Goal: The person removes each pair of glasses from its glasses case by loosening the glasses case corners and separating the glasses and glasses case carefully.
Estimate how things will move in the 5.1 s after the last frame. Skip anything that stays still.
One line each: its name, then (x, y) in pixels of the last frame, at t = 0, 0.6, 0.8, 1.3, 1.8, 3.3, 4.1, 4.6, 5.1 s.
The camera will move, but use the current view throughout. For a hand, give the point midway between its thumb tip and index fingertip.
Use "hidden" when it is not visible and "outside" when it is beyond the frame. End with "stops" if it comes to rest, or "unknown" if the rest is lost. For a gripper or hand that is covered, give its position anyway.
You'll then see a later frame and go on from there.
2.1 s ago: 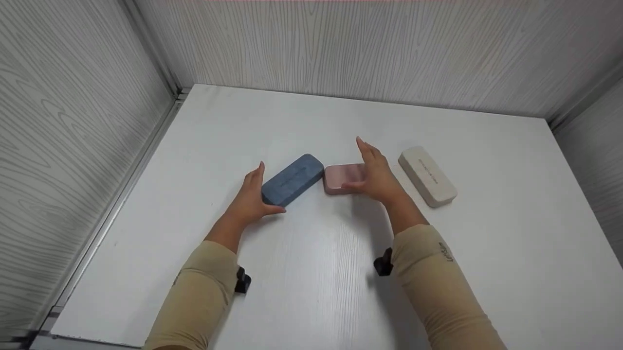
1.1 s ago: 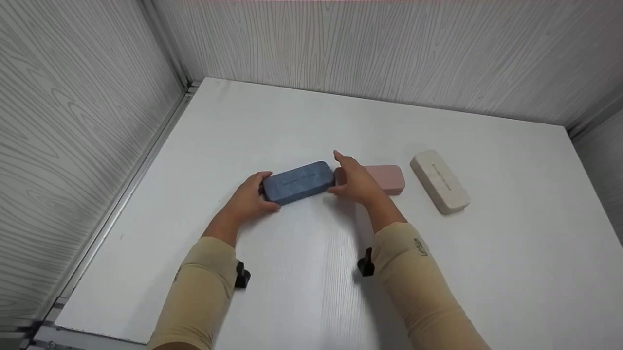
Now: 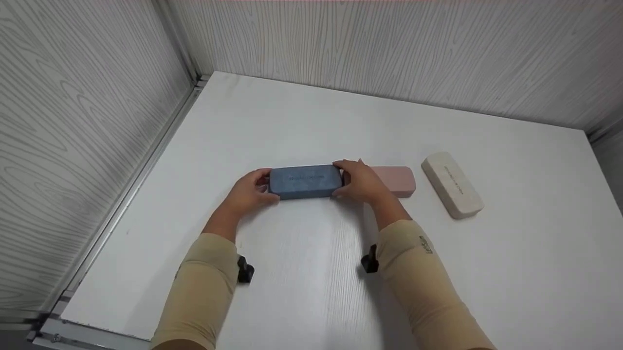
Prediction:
blue glasses case: (306, 181) (306, 177) (306, 177) (310, 197) (308, 207) stops
left hand: (272, 180) (270, 174) (271, 175) (275, 195) (274, 203) (275, 200) stops
right hand: (329, 173) (331, 170) (333, 172) (336, 190) (334, 202) (331, 199) (333, 191) (332, 188) (332, 183)

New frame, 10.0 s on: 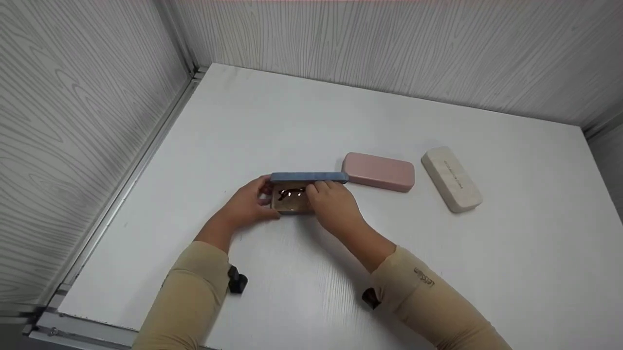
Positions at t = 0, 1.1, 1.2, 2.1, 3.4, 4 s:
black-framed clear glasses: (308, 197) (322, 232) stops
right hand: (312, 191) (328, 220) (326, 221) (332, 199) (332, 172) (331, 174)

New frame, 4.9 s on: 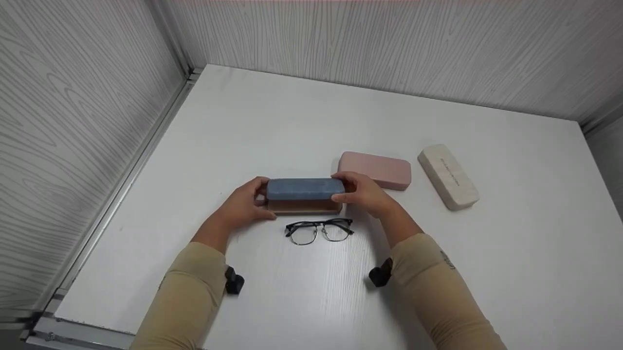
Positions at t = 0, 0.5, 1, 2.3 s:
blue glasses case: (305, 195) (305, 197) (306, 196) (288, 160)
left hand: (272, 195) (272, 194) (272, 194) (255, 158)
right hand: (327, 183) (327, 192) (331, 191) (314, 153)

